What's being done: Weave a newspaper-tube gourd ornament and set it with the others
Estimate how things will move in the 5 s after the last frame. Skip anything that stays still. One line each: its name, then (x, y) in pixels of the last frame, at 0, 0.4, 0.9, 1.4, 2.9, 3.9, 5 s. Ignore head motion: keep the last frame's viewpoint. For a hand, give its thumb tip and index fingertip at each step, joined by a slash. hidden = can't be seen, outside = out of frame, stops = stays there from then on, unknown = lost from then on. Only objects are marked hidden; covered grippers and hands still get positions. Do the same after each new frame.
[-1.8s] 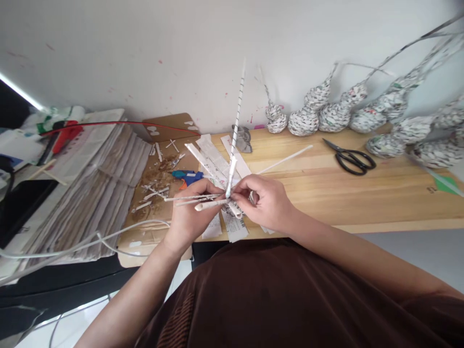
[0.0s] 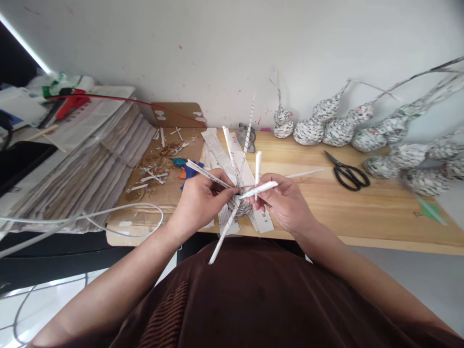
partly woven newspaper gourd with long tube spokes: (241, 202) (242, 202) (242, 203) (246, 204) (249, 207) stops
left hand: (237, 189)/(231, 192) (239, 189)/(233, 193) (238, 189)/(233, 192) (242, 192)/(236, 196) (244, 193)/(240, 199) (246, 195)/(242, 199) (247, 196)/(243, 200)
right hand: (254, 186)/(256, 197) (253, 192)/(257, 189) (255, 195)/(255, 176) (267, 189)/(268, 166) (258, 194)/(250, 189) (266, 204)/(265, 205) (254, 216)/(250, 196)

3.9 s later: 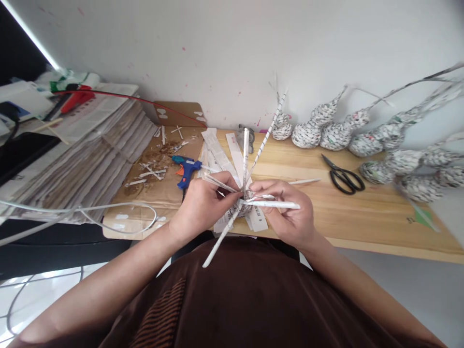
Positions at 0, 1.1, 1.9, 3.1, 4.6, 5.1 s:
right hand: (258, 201)/(256, 202) (247, 213)/(243, 194) (253, 210)/(246, 201) (253, 201)/(245, 197) (255, 209)/(244, 206) (250, 206)/(246, 210)

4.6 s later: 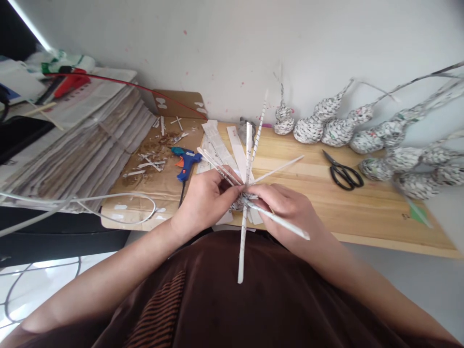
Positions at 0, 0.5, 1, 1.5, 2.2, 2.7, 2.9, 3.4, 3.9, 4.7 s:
left hand: (244, 186)/(241, 189) (244, 186)/(241, 188) (244, 188)/(242, 191) (243, 185)/(238, 187) (244, 186)/(240, 189) (243, 183)/(239, 184) (242, 186)/(238, 187) (242, 188)/(243, 187) (235, 181)/(232, 186) (231, 182)/(236, 177)
right hand: (257, 201)/(245, 198) (252, 198)/(247, 202) (261, 208)/(246, 209) (249, 195)/(246, 198) (244, 210)/(245, 206) (250, 205)/(253, 188) (250, 203)/(248, 195) (249, 184)/(245, 181) (246, 187)/(253, 193) (252, 186)/(251, 197)

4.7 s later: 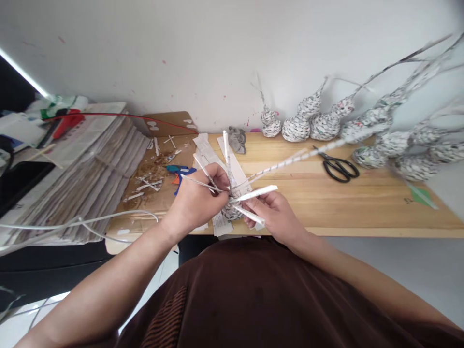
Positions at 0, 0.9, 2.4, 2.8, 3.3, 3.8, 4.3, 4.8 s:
partly woven newspaper gourd with long tube spokes: (232, 207) (232, 208) (235, 208) (235, 212) (239, 212) (239, 210) (237, 212) (240, 216)
left hand: (223, 193)/(227, 188) (227, 198)/(232, 196) (236, 201)/(236, 199) (236, 205)/(237, 208) (233, 207)/(234, 212) (234, 204)/(233, 207) (233, 203)/(232, 206) (236, 205)/(243, 208)
right hand: (242, 195)/(244, 205) (240, 190)/(245, 196) (241, 193)/(246, 194) (243, 207)/(236, 209) (243, 197)/(238, 201) (246, 212)/(245, 214) (245, 217)/(242, 209) (249, 209)/(242, 213)

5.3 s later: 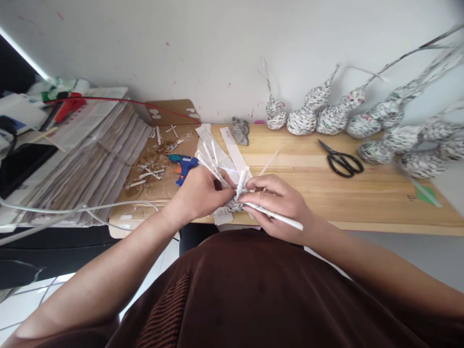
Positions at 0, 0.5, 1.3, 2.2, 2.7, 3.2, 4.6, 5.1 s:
right hand: (249, 207)/(241, 202) (249, 208)/(238, 204) (243, 207)/(233, 204) (257, 194)/(253, 202) (249, 186)/(240, 201) (256, 189)/(251, 189) (252, 200)/(238, 195) (248, 198)/(239, 191)

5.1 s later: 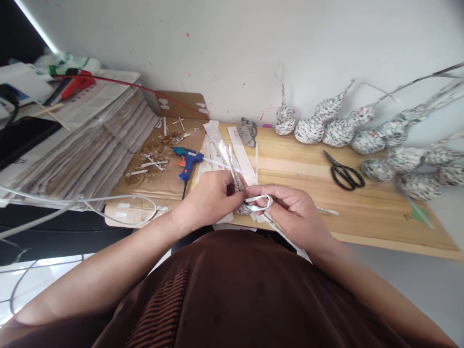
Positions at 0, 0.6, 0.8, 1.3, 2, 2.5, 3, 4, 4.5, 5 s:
partly woven newspaper gourd with long tube spokes: (246, 205) (249, 205) (250, 205) (249, 205) (248, 207) (248, 206) (250, 207) (251, 207) (255, 209) (258, 214)
left hand: (243, 193)/(244, 196) (246, 195)/(247, 194) (246, 195)/(248, 195) (246, 195)/(246, 197) (245, 196)/(247, 198) (244, 195)/(245, 197) (247, 196)/(247, 198) (249, 195)/(244, 200) (251, 200)/(243, 205) (253, 205)/(246, 208)
right hand: (256, 199)/(247, 191) (275, 186)/(264, 174) (271, 193)/(260, 179) (260, 203)/(259, 192) (255, 213)/(248, 210) (256, 206)/(251, 194) (256, 203)/(254, 211) (252, 210)/(255, 216) (246, 210)/(259, 218) (247, 218)/(261, 220)

